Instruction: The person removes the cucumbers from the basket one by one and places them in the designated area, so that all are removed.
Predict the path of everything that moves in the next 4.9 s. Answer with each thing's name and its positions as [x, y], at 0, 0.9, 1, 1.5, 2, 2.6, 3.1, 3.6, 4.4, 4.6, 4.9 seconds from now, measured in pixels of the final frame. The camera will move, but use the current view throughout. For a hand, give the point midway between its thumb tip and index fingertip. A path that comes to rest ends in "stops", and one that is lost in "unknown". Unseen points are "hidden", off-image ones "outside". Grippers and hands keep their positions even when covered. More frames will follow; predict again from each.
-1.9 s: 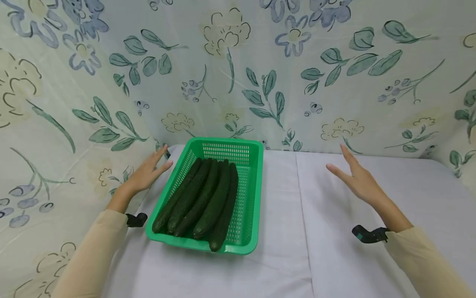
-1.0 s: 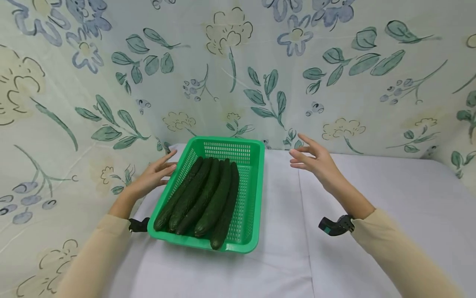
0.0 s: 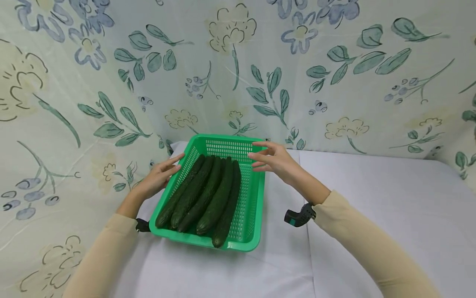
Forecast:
dark green cucumber: [219, 198] [219, 198] [219, 198] [219, 198] [219, 197] [220, 197] [224, 191] [235, 183] [271, 189] [276, 191] [281, 194]
right hand: [255, 149] [230, 165] [229, 167] [225, 173] [224, 175] [227, 172] [230, 164] [241, 154] [275, 160] [280, 163] [284, 167]

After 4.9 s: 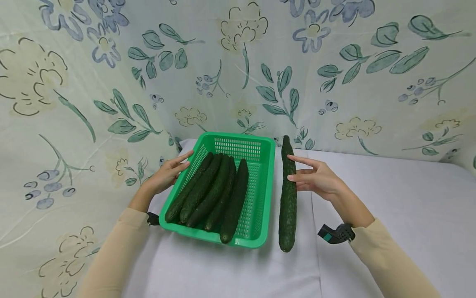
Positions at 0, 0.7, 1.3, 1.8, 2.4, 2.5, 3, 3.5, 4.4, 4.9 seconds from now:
dark green cucumber: [289, 194] [288, 201] [286, 202] stops
right hand: [293, 166] [293, 179] [289, 181] [289, 182] [289, 185] [289, 185] [296, 166] [282, 151] [245, 164] [241, 172]

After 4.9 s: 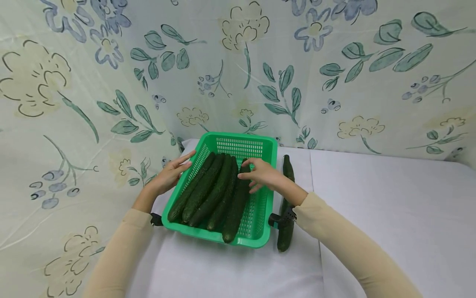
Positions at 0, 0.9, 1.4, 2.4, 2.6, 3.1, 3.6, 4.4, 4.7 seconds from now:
dark green cucumber: [239, 201] [239, 201] [239, 201] [238, 201] [237, 201] [236, 201] [233, 198] [239, 193] [248, 191]
right hand: [243, 171] [243, 166] [243, 172] [241, 180] [241, 180] [240, 179] [237, 174] [245, 163] [255, 159]

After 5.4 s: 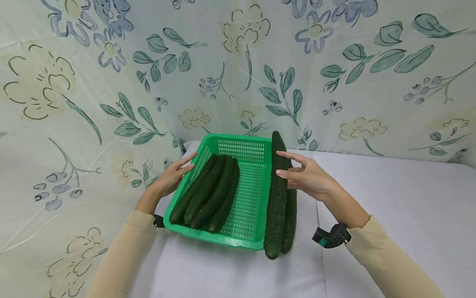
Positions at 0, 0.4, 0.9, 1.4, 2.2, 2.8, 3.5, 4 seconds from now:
dark green cucumber: [278, 195] [290, 197] [304, 201] [311, 205] [314, 207] [312, 207] stops
right hand: [282, 162] [293, 166] [306, 170] [312, 176] [314, 181] [312, 182] [312, 183] [308, 184]

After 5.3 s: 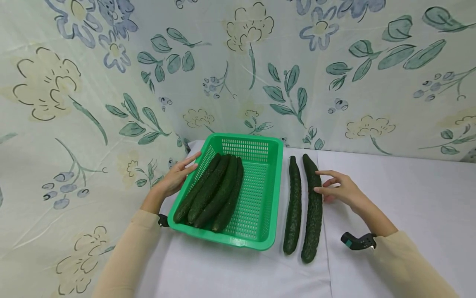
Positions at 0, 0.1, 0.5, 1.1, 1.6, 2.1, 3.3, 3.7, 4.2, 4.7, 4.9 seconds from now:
right hand: [320, 181] [321, 179] [320, 167] [307, 154] [283, 148] [266, 149] [235, 164] [230, 167] [228, 171] stops

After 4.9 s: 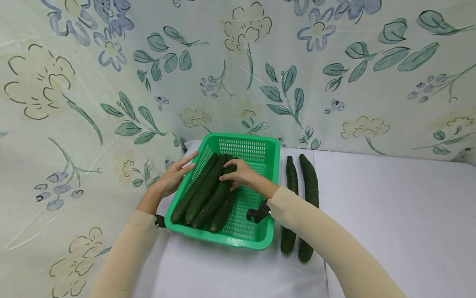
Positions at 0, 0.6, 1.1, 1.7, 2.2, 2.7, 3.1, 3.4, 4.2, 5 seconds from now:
dark green cucumber: [220, 193] [222, 192] [223, 190] [224, 185] [234, 181] [246, 179] [255, 180] [263, 180] [298, 190] [330, 199]
right hand: [225, 173] [229, 170] [229, 166] [233, 161] [244, 156] [254, 154] [263, 152] [272, 151] [302, 159] [333, 170]

